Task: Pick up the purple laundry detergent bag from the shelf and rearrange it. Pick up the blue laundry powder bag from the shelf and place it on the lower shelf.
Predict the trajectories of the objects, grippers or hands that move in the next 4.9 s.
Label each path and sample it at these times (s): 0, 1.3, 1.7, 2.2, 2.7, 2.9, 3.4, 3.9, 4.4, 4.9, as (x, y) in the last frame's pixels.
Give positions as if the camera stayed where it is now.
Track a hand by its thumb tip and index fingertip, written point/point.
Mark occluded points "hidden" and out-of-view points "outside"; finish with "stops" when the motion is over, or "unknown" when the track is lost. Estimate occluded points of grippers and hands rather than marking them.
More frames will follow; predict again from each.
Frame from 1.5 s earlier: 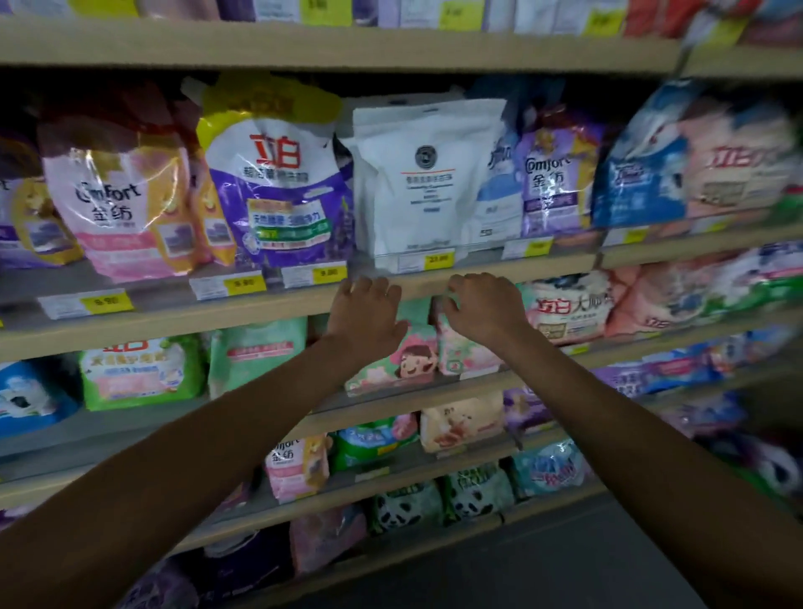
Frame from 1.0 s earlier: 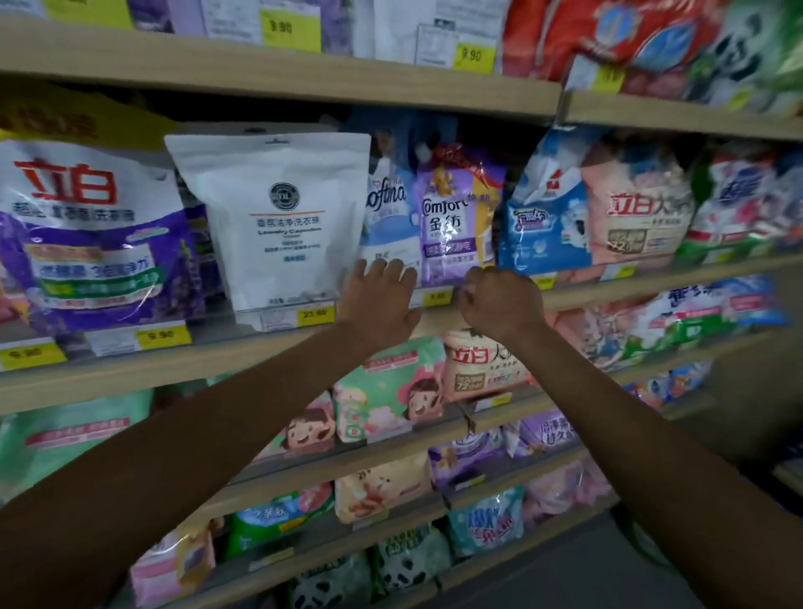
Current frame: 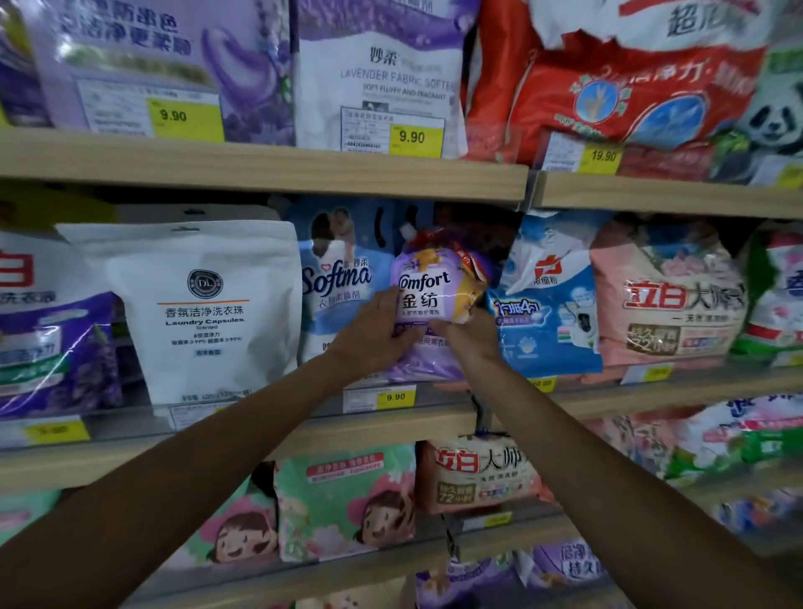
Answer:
purple Comfort detergent pouch: (434, 301) (192, 565) outside outside outside outside outside outside outside outside
left hand: (421, 327)/(403, 294) (168, 552)/(177, 498) outside outside outside outside outside outside outside outside/(17, 436)
right hand: (427, 321)/(441, 314) (184, 561)/(236, 532) outside outside outside outside outside outside outside (73, 506)/(122, 473)

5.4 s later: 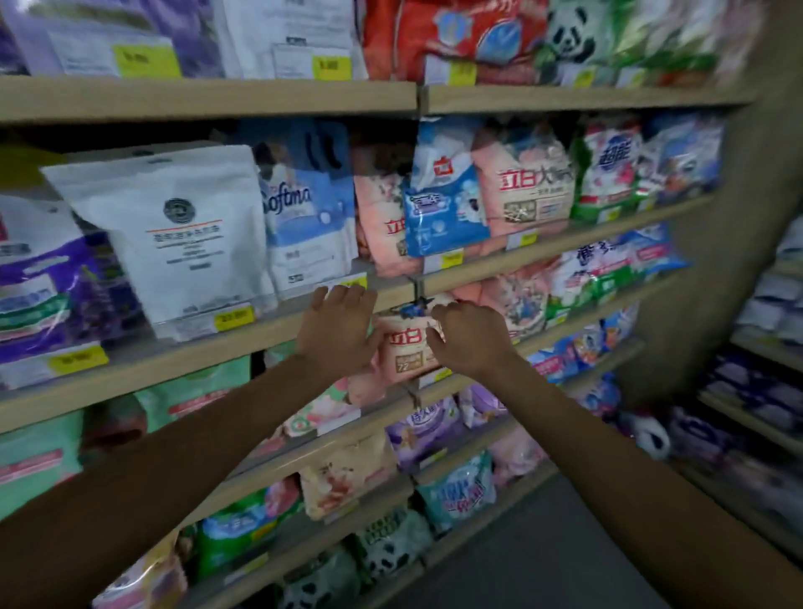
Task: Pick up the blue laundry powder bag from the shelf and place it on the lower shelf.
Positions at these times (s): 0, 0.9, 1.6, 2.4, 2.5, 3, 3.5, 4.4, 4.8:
blue laundry powder bag: (445, 191) (446, 189) (451, 187) (176, 367) (66, 415) outside outside outside outside
left hand: (381, 325)/(368, 293) (436, 222)/(389, 188) (443, 225)/(431, 217) (179, 483)/(138, 469) (66, 556)/(23, 543) outside outside outside outside
right hand: (425, 322)/(432, 308) (460, 212)/(456, 205) (460, 219)/(460, 204) (236, 401)/(234, 388) (150, 447)/(155, 428) outside outside outside outside

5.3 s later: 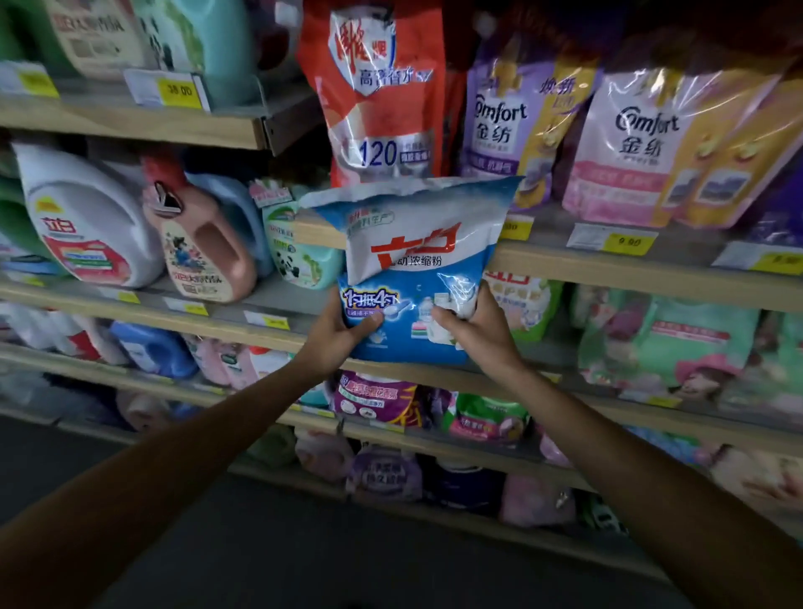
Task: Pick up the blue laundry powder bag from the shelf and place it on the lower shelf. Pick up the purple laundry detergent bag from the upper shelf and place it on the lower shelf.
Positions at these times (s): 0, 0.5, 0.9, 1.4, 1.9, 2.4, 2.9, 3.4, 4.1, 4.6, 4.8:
blue laundry powder bag: (414, 270) (389, 313) (383, 303) stops
left hand: (375, 317)/(372, 290) (353, 334)/(351, 324) (354, 305)/(353, 298) (362, 297)/(359, 286) (357, 312)/(353, 300) (362, 312)/(350, 307) (348, 328)/(337, 307) (274, 344)/(263, 308) outside outside outside
right hand: (431, 308)/(449, 287) (398, 333)/(412, 325) (399, 304)/(411, 307) (402, 298)/(415, 294) (402, 305)/(412, 303) (401, 318)/(413, 313) (391, 325)/(405, 324) (348, 335)/(366, 318) outside outside outside

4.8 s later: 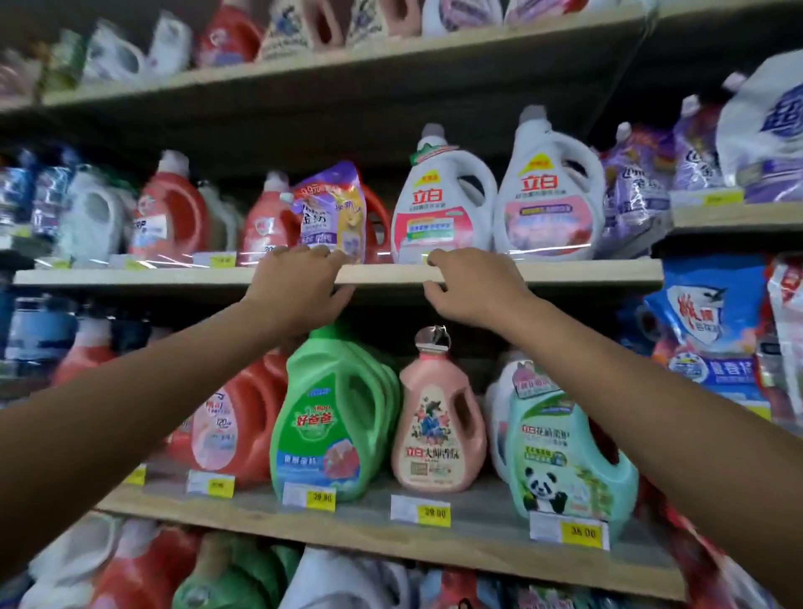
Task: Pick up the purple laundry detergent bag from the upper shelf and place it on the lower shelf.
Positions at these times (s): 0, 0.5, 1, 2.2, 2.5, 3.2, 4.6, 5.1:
purple Comfort detergent pouch: (331, 213) (331, 213) (329, 217) (266, 144) (278, 154) (533, 402) outside outside
left hand: (352, 286)/(337, 256) (319, 251)/(306, 222) (303, 233)/(288, 239) (276, 202)/(269, 182) (289, 217)/(279, 194) (557, 493)/(536, 449) outside outside
right hand: (426, 276)/(431, 257) (361, 236)/(373, 235) (328, 235)/(355, 246) (290, 198)/(286, 141) (295, 207)/(301, 143) (571, 484)/(605, 386) outside outside

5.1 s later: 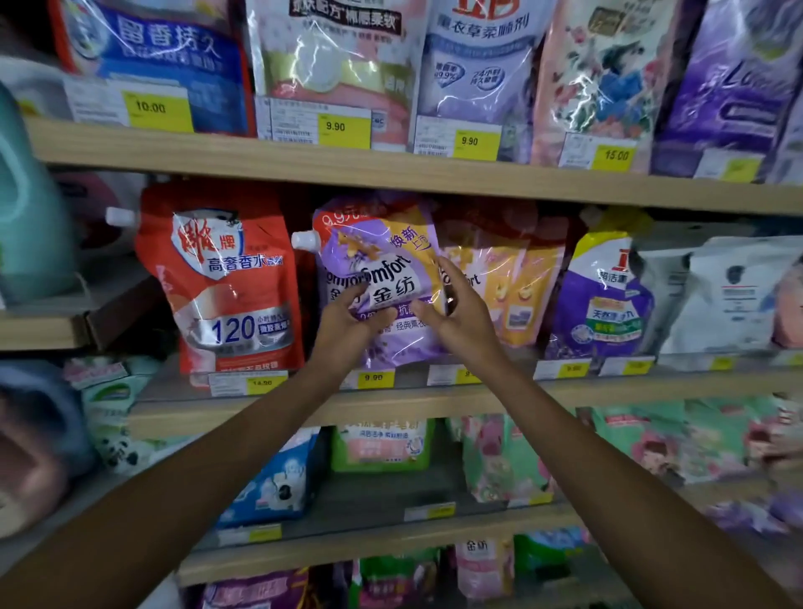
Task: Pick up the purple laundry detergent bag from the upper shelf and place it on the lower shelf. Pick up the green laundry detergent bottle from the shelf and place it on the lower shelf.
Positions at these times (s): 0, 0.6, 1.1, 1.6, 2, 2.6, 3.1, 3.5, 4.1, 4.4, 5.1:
purple Comfort detergent pouch: (389, 283) (370, 294) (367, 297) (368, 305) stops
mint green panda detergent bottle: (28, 207) (28, 207) (28, 207) (28, 207) (28, 207) (28, 207) (28, 207) (3, 164) outside outside outside
left hand: (390, 315)/(375, 291) (363, 337)/(351, 325) (357, 369)/(325, 331) (326, 425)/(315, 371) (71, 543)/(70, 476) outside outside outside outside outside outside
right hand: (410, 301)/(432, 255) (380, 338)/(399, 313) (382, 352)/(401, 331) (382, 422)/(394, 385) (190, 503)/(222, 457) outside outside outside/(30, 100) outside/(47, 134) outside outside

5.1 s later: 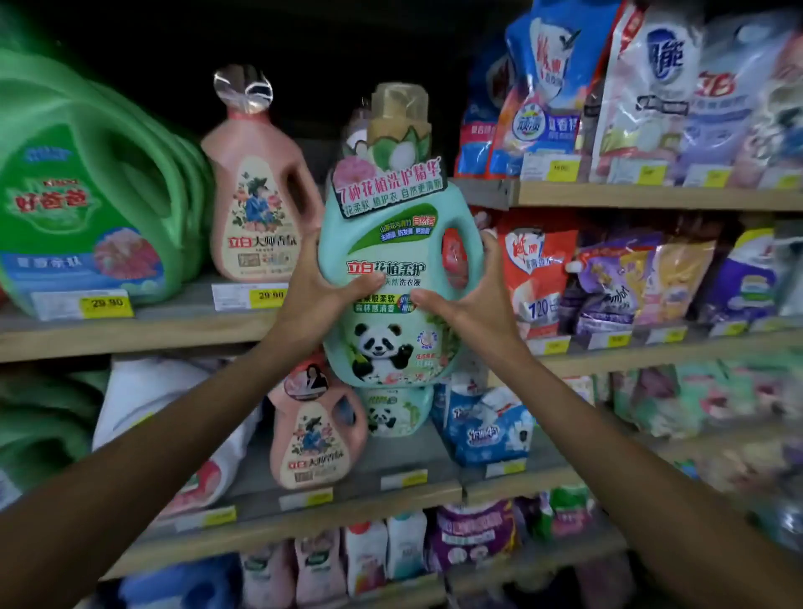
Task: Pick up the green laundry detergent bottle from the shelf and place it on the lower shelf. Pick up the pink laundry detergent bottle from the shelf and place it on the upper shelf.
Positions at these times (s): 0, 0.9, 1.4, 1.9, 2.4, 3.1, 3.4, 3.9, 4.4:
mint green panda detergent bottle: (395, 257) (415, 437) (404, 406) (409, 411) stops
pink detergent bottle with red cap: (314, 427) (314, 427) (314, 427) (314, 427) (314, 427) (311, 414) (309, 417) (307, 419) (282, 433)
left hand: (383, 276)/(348, 232) (405, 446)/(386, 414) (404, 416)/(386, 380) (409, 433)/(388, 396) (366, 434)/(348, 427) (312, 430)/(285, 402) (305, 436)/(284, 411) (295, 450)/(294, 416) (275, 474)/(273, 438)
right hand: (407, 292)/(464, 231) (427, 452)/(451, 416) (414, 421)/(442, 385) (421, 433)/(445, 392) (397, 427)/(404, 414) (309, 438)/(353, 391) (310, 443)/(350, 395) (308, 448)/(341, 417) (283, 466)/(322, 420)

